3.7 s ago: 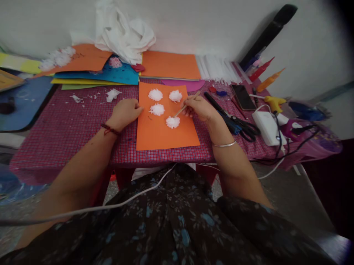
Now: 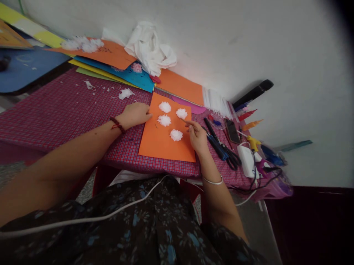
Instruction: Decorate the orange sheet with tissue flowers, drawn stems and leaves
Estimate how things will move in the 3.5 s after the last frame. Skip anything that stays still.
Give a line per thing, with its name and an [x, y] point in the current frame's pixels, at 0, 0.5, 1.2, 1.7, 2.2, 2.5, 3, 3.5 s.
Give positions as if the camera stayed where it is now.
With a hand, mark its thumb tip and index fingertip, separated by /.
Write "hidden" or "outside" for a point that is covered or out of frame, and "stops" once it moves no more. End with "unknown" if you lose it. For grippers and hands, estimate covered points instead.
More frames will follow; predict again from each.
wooden craft stick: [190, 125] [190, 126] [183, 129] [188, 128] [187, 128] [192, 131] [194, 131] [199, 146]
right hand: [189, 126]/[185, 122] [189, 126]/[184, 122] [182, 131]/[178, 130] [190, 127]/[186, 129] [186, 128]/[182, 129] [193, 126]/[188, 131] [196, 126]/[191, 132] [204, 144]/[197, 145]

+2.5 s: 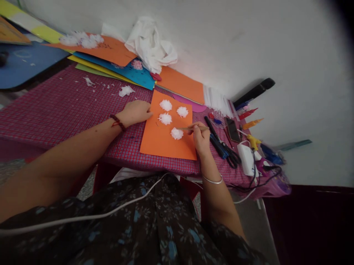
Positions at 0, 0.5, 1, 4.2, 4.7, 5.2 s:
wooden craft stick: [192, 129] [195, 129] [200, 144] stops
right hand: [194, 124]/[189, 129] [196, 124]/[191, 130] [204, 142]/[197, 144] [245, 134]/[244, 135] [241, 133]/[241, 136] [259, 122]/[258, 122]

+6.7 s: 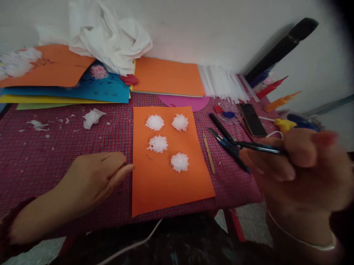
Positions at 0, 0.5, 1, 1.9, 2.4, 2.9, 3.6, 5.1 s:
black brush pen: [271, 149] [189, 122] [186, 124] [188, 125] [190, 126] [186, 124] [188, 127] [192, 131]
gray pen cap: [156, 173] [150, 165] [150, 166] [150, 166] [148, 168] [143, 175] [142, 174] hidden
left hand: [137, 164]/[122, 176] [152, 161]/[145, 169] [151, 160]/[144, 171] [151, 162]/[143, 171] [152, 162]/[142, 172] [147, 164]/[140, 174] [147, 163]/[140, 174] unknown
right hand: [301, 129]/[288, 167] [189, 116]/[184, 121] [183, 121]/[183, 125] [184, 122]/[185, 125] [187, 122]/[188, 126] [183, 120]/[184, 124] [181, 124]/[184, 129] [179, 131]/[187, 135]

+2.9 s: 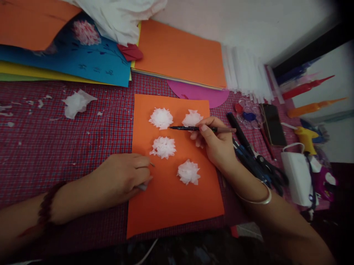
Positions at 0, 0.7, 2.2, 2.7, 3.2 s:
black brush pen: [202, 129] [205, 134] [209, 139] [237, 174] [234, 169]
gray pen cap: [142, 188] [141, 187] hidden [137, 179] [138, 178]
right hand: [200, 124]/[199, 128] [196, 127]/[198, 135] [191, 136]/[202, 143] [230, 165]/[229, 172] [220, 164]/[222, 169]

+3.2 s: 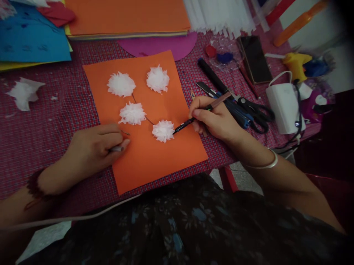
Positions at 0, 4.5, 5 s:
black brush pen: [202, 113] [226, 135] [226, 134]
right hand: [189, 112]/[192, 117] [221, 124]/[220, 134] [221, 120]/[219, 132]

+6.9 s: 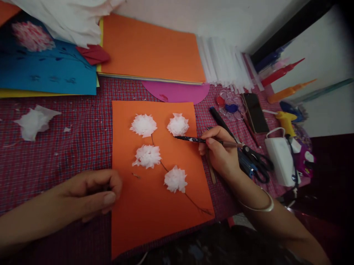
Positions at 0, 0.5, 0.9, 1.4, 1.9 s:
black brush pen: [206, 141] [207, 143] [202, 155] [208, 143] [189, 199]
gray pen cap: hidden hidden hidden [105, 204] [115, 203]
left hand: [118, 194]/[109, 205] [119, 204]/[138, 194] [109, 213]/[140, 192] [124, 202]/[138, 181] [119, 216]/[142, 177]
right hand: [205, 139]/[204, 139] [204, 140]/[202, 141] [197, 152]/[196, 155] [215, 139]/[213, 140] [195, 192]/[187, 193]

